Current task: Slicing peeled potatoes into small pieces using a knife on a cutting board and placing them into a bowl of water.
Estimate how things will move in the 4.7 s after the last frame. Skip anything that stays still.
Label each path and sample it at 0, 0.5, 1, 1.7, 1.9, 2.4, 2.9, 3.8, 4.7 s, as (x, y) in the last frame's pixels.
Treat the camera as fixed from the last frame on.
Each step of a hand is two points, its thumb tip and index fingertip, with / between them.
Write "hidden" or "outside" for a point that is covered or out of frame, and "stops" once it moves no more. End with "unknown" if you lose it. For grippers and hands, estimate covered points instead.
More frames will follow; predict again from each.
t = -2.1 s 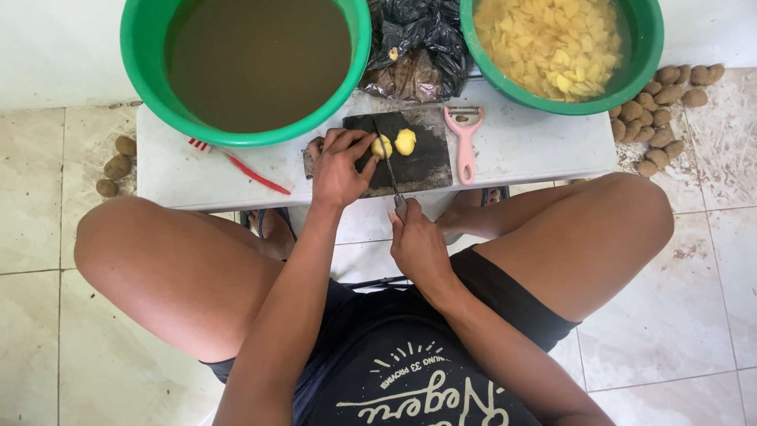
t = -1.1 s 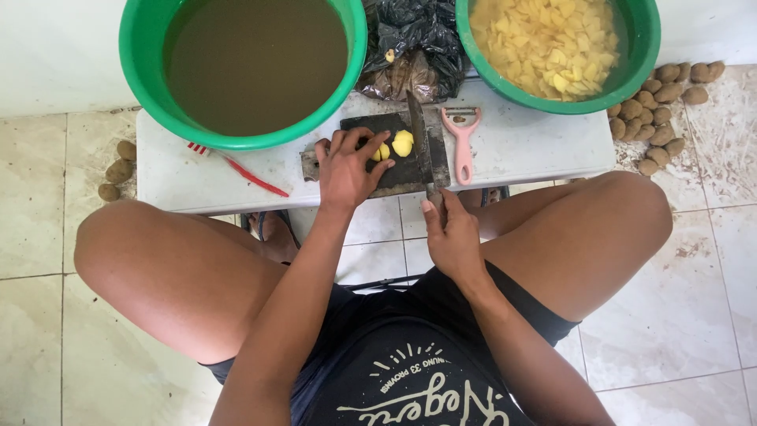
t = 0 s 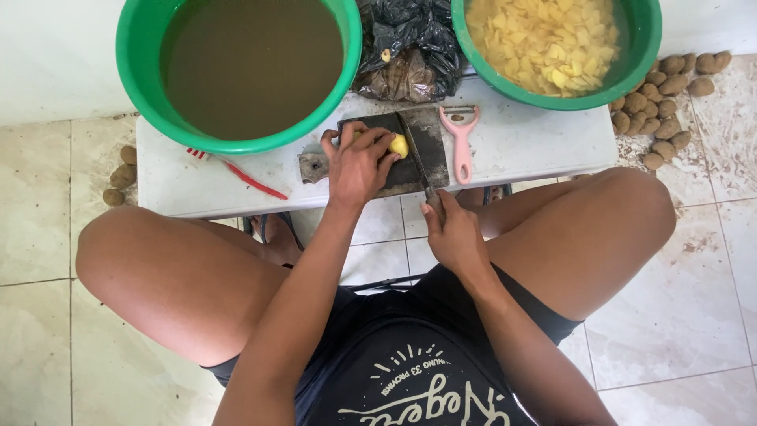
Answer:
kitchen knife: (423, 178) (412, 176) (409, 175) (408, 177) (418, 174) (411, 174) (410, 176) (411, 176) (441, 161)
right hand: (424, 205)/(439, 196) (412, 208)/(427, 195) (411, 208)/(426, 195) (411, 211)/(429, 196) (418, 207)/(435, 191) (411, 208)/(428, 195) (411, 209)/(428, 193) (413, 208)/(426, 193) (442, 197)/(455, 187)

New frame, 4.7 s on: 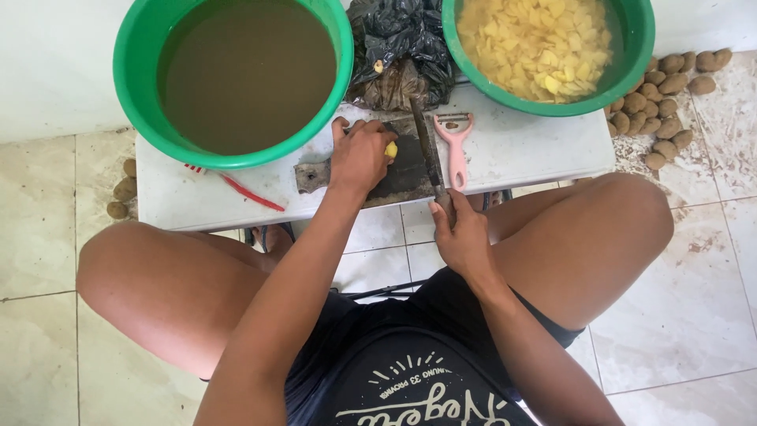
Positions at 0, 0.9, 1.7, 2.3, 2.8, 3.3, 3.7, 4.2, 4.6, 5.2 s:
kitchen knife: (432, 169) (404, 188) (395, 185) (390, 184) (403, 180) (425, 159) (427, 164) (420, 178) (411, 185) (406, 189)
peeled potato half: (390, 150) (361, 139) stops
small peeled potato wedge: hidden hidden hidden hidden hidden hidden (370, 150) (385, 161) stops
left hand: (388, 160)/(392, 142) (370, 166)/(345, 136) (360, 158)/(350, 130) (356, 157)/(343, 130) (364, 159)/(352, 130) (376, 153)/(367, 135) (377, 155)/(371, 154) (382, 164)/(384, 156) (384, 160)/(382, 155) (390, 168)/(387, 156)
right hand: (433, 205)/(446, 194) (403, 219)/(418, 204) (391, 219)/(406, 199) (388, 219)/(403, 199) (401, 213)/(415, 193) (426, 198)/(442, 180) (424, 198)/(441, 182) (420, 214)/(434, 196) (412, 219)/(425, 203) (410, 226)/(421, 210)

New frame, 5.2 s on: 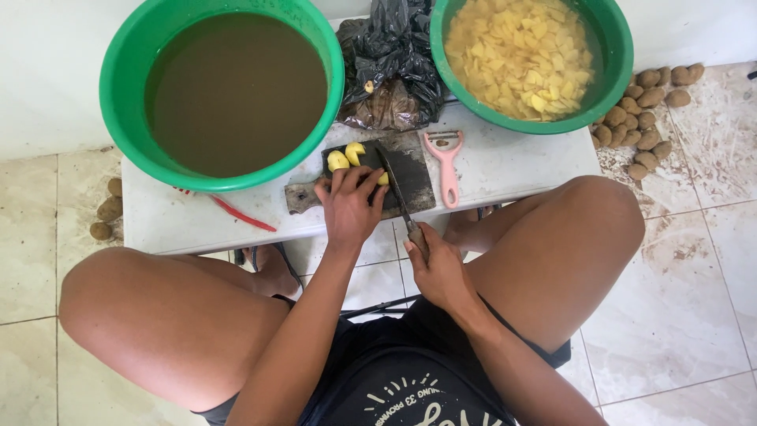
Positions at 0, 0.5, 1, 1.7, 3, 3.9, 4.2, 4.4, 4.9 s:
kitchen knife: (402, 206) (408, 209) (404, 207) (401, 206) (407, 228) (432, 215) (433, 215) (431, 212) (444, 204)
small peeled potato wedge: (382, 179) (382, 174) (381, 175) (384, 174) (383, 173) hidden hidden hidden (350, 169)
left hand: (385, 185)/(383, 173) (379, 178)/(381, 168) (382, 175)/(383, 171) (380, 175)/(386, 173) (383, 173)/(385, 170) (398, 174)/(400, 164) (388, 164)/(390, 159) (383, 161)/(387, 152) (352, 171)/(352, 165)
right hand: (408, 243)/(417, 226) (409, 246)/(421, 228) (405, 245)/(418, 226) (400, 243)/(414, 221) (408, 263)/(420, 244) (448, 258)/(447, 227) (455, 256)/(447, 224) (455, 254)/(447, 225) (462, 252)/(460, 222)

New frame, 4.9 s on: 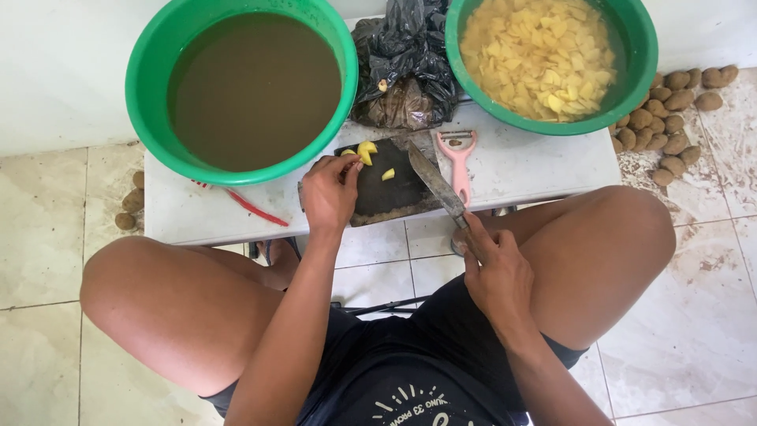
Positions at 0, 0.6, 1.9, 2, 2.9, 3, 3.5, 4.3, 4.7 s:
kitchen knife: (451, 201) (453, 198) (402, 209) (401, 208) (426, 229) (430, 224) (445, 235) (408, 216) (404, 215)
small peeled potato wedge: (357, 166) (386, 173) hidden hidden (388, 177) (388, 177) (387, 177) (387, 176) hidden
left hand: (359, 167)/(359, 161) (382, 164)/(393, 156) (387, 177)/(391, 173) (387, 176)/(391, 173) (386, 180)/(392, 171) (392, 184)/(399, 177) (411, 182)/(414, 163) (389, 175)/(390, 171) (388, 174)/(389, 171)
right hand: (468, 249)/(466, 219) (463, 247)/(470, 214) (400, 251)/(418, 231) (400, 248)/(417, 229) (431, 273)/(444, 243) (439, 268)/(448, 236) (461, 283)/(461, 249) (412, 257)/(424, 235) (405, 253)/(418, 232)

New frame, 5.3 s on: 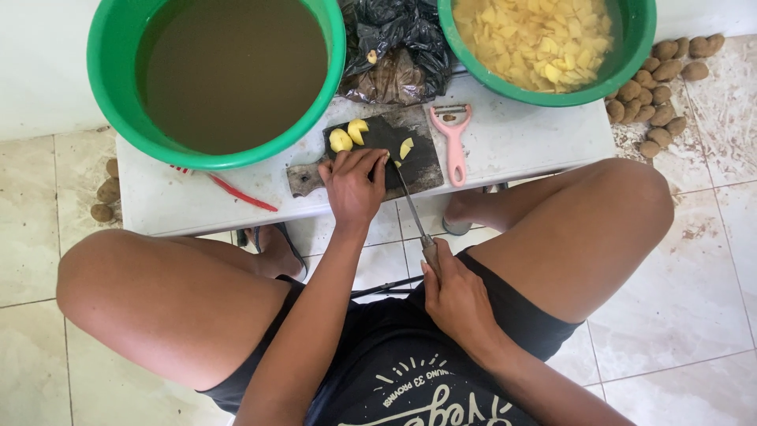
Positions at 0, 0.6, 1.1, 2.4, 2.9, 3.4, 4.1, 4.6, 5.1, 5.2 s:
kitchen knife: (419, 224) (441, 210) (426, 199) (411, 199) (402, 203) (404, 207) (444, 212) (459, 215) (423, 204) (413, 202)
left hand: (384, 155)/(386, 152) (401, 160)/(406, 153) (387, 154)/(386, 149) (382, 156)/(384, 153) (381, 157)/(382, 153) (382, 156)/(383, 154) (413, 171)/(415, 167) (417, 158)/(414, 149) (382, 160)/(382, 155) (380, 160)/(382, 157)
right hand: (424, 265)/(435, 240) (457, 250)/(455, 225) (429, 246)/(444, 217) (417, 245)/(428, 217) (406, 246)/(417, 217) (408, 252)/(418, 224) (457, 251)/(455, 217) (482, 268)/(475, 230) (429, 252)/(441, 216) (419, 250)/(429, 217)

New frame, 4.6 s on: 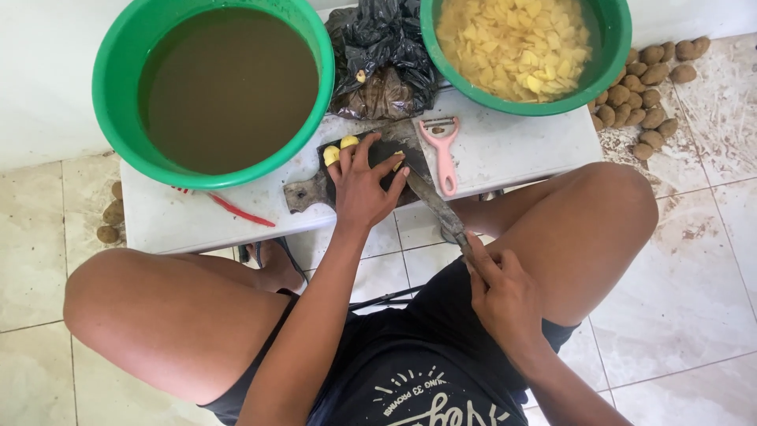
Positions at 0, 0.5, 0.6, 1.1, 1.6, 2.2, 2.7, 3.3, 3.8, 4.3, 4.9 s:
kitchen knife: (450, 220) (412, 211) (403, 209) (395, 212) (396, 207) (396, 210) (397, 210) (395, 207) (393, 205) (410, 215) (396, 211)
left hand: (406, 166)/(404, 158) (374, 169)/(373, 165) stops
right hand: (474, 272)/(465, 234) (420, 257)/(431, 221) (411, 255)/(420, 223) (404, 254)/(409, 218) (409, 252)/(410, 218) (407, 253)/(408, 221) (408, 254)/(408, 221) (407, 252)/(408, 220) (408, 251)/(407, 216) (419, 256)/(422, 224) (411, 258)/(410, 224)

